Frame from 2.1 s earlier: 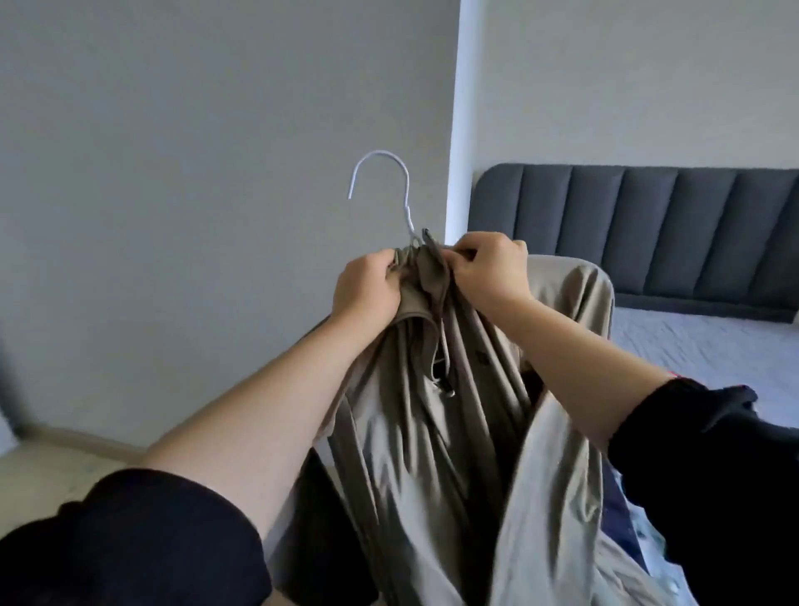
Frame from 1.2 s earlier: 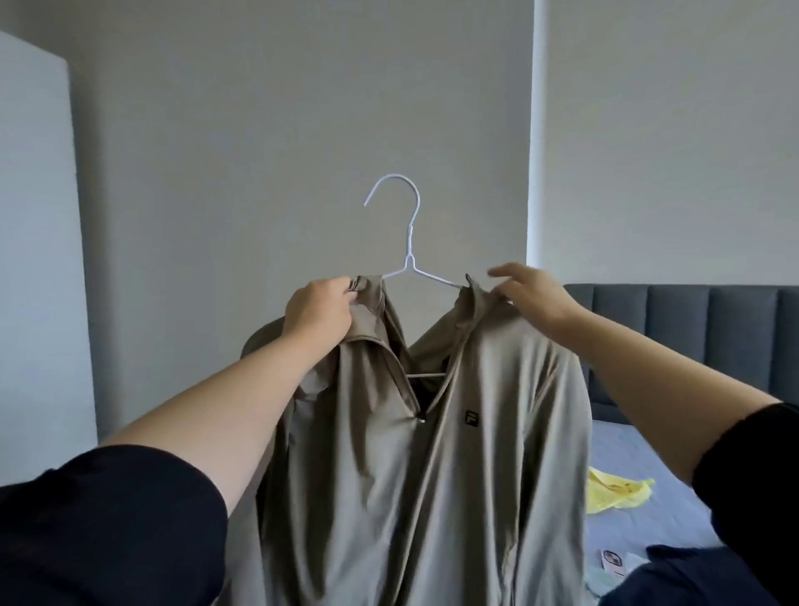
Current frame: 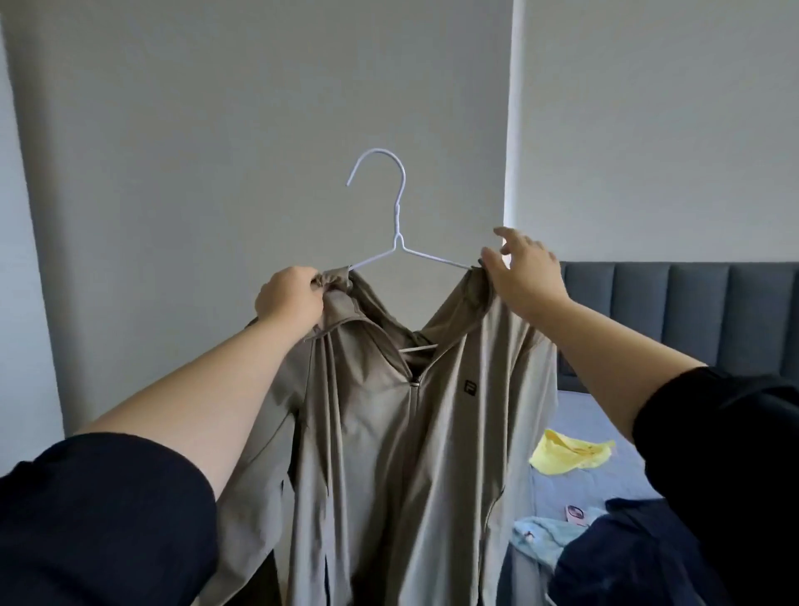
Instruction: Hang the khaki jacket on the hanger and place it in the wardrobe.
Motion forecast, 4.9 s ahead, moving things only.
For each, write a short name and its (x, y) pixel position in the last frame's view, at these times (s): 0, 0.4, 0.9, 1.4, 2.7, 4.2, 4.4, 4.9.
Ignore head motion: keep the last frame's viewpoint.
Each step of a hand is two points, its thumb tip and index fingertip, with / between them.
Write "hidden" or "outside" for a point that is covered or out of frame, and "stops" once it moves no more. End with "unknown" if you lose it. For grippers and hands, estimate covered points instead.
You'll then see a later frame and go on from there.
khaki zip jacket: (399, 450) (500, 446) (720, 531) outside outside outside outside outside
white wire hanger: (398, 240) (493, 169) (676, 181) (655, 479) (618, 528) stops
left hand: (316, 281)/(312, 292) (384, 234)/(391, 240) (535, 265)/(533, 259) (573, 504)/(571, 504) outside (629, 594)/(611, 600) outside outside
right hand: (484, 253)/(486, 249) (621, 201)/(613, 200) outside (758, 521)/(757, 523) outside (646, 555)/(640, 560) (654, 536)/(644, 539) (703, 601)/(704, 588)

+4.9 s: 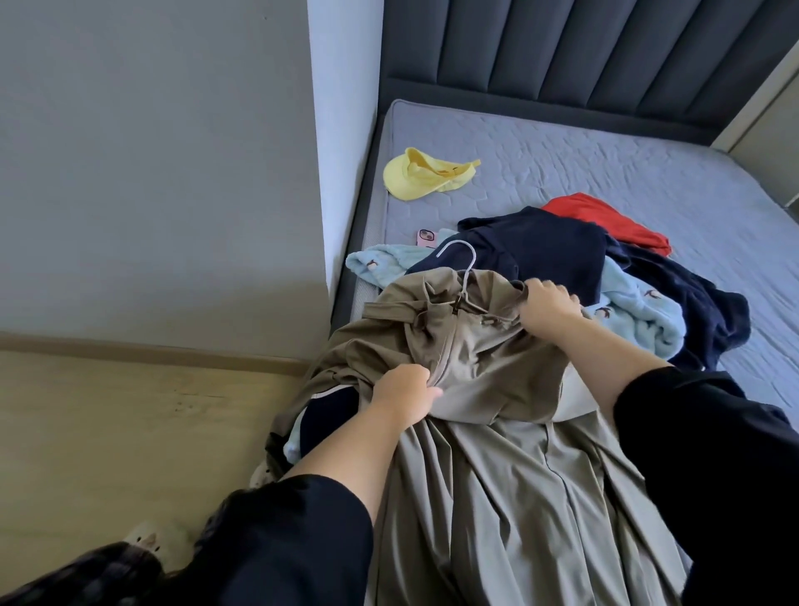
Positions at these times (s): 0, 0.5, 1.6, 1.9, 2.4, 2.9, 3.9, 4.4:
khaki zip jacket: (487, 444) (466, 448) outside outside outside outside hidden outside
right hand: (527, 302)/(530, 291) (517, 342)/(530, 306) unknown

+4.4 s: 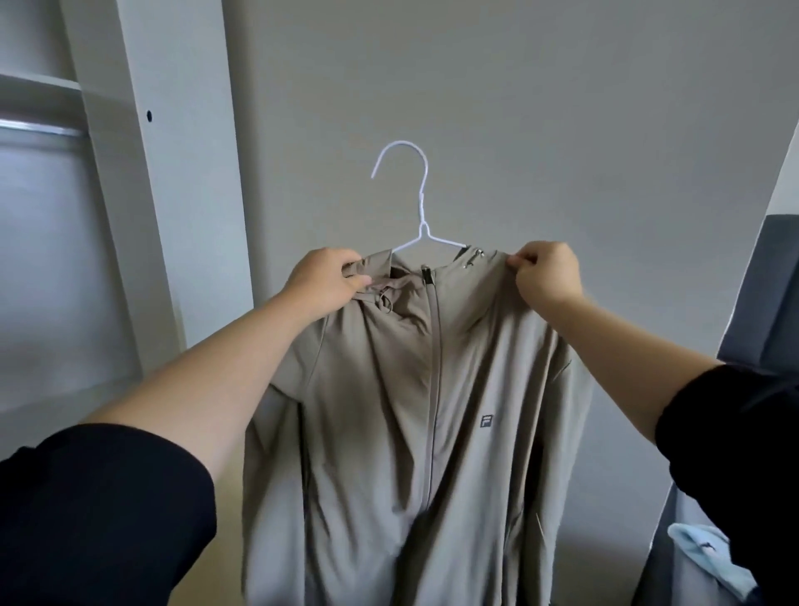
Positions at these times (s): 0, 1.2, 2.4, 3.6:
khaki zip jacket: (418, 431) (402, 383) (319, 141) outside
white wire hanger: (423, 229) (412, 258) (329, 26) outside
left hand: (366, 275)/(350, 282) (357, 285)/(352, 291) (205, 50)/(197, 63) outside
right hand: (516, 260)/(513, 270) (425, 268)/(441, 283) (343, 43)/(365, 46) (47, 49)/(53, 53)

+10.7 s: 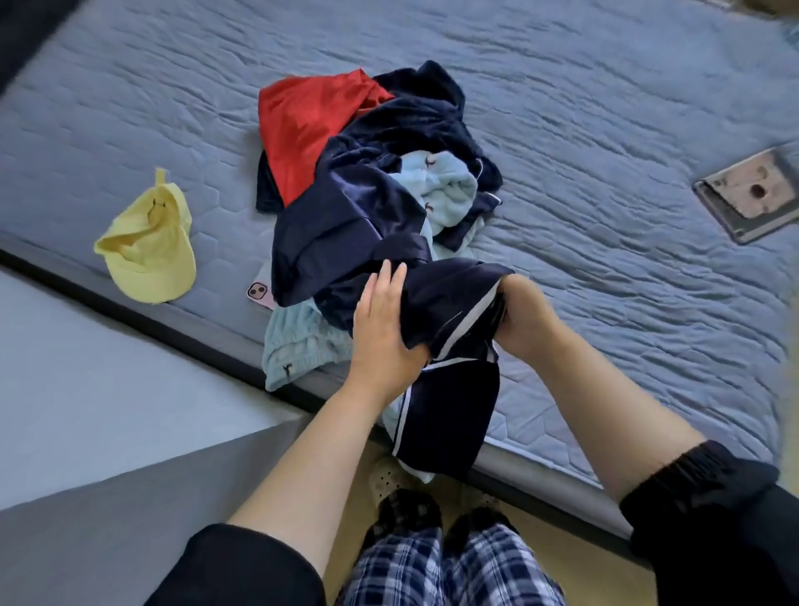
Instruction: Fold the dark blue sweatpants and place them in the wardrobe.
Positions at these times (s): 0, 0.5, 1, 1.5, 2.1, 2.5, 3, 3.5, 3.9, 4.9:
dark blue sweatpants with white stripes: (406, 294) (585, 390) outside outside outside outside outside hidden hidden hidden
left hand: (424, 339)/(398, 268) (664, 375)/(687, 390) outside outside outside outside unknown
right hand: (469, 293)/(457, 296) outside outside unknown

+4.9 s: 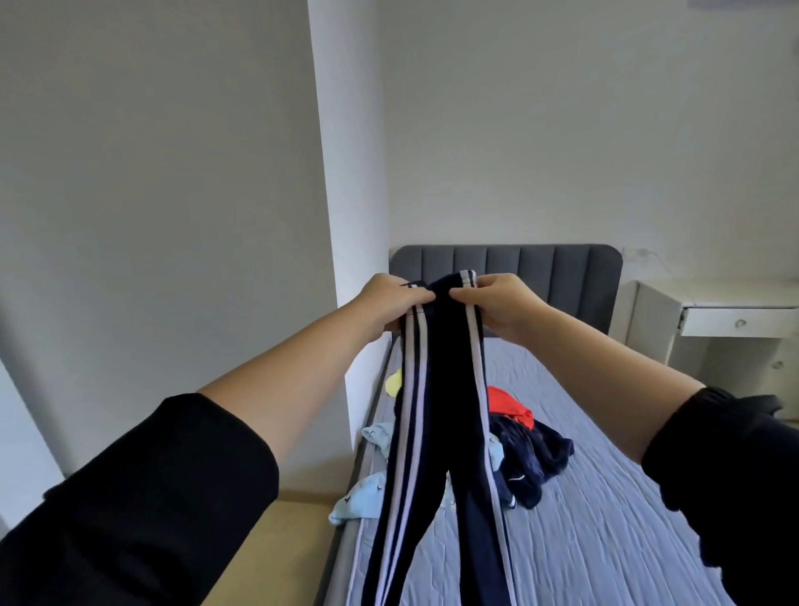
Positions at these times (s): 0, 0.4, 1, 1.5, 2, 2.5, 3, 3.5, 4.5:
dark blue sweatpants with white stripes: (443, 431) (424, 440) (424, 425) (419, 408) (405, 347) (422, 296) (442, 524) outside outside
left hand: (429, 298)/(424, 300) (409, 287)/(435, 295) (400, 303)/(406, 312) (405, 280)/(405, 284) (402, 229)/(397, 227) (413, 219)/(410, 212) (426, 503)/(426, 492) outside outside
right hand: (450, 295)/(449, 297) (419, 329)/(426, 299) (446, 296)/(427, 288) (447, 281)/(432, 302) (442, 236)/(443, 230) (454, 230)/(459, 221) (481, 514)/(474, 496) outside outside

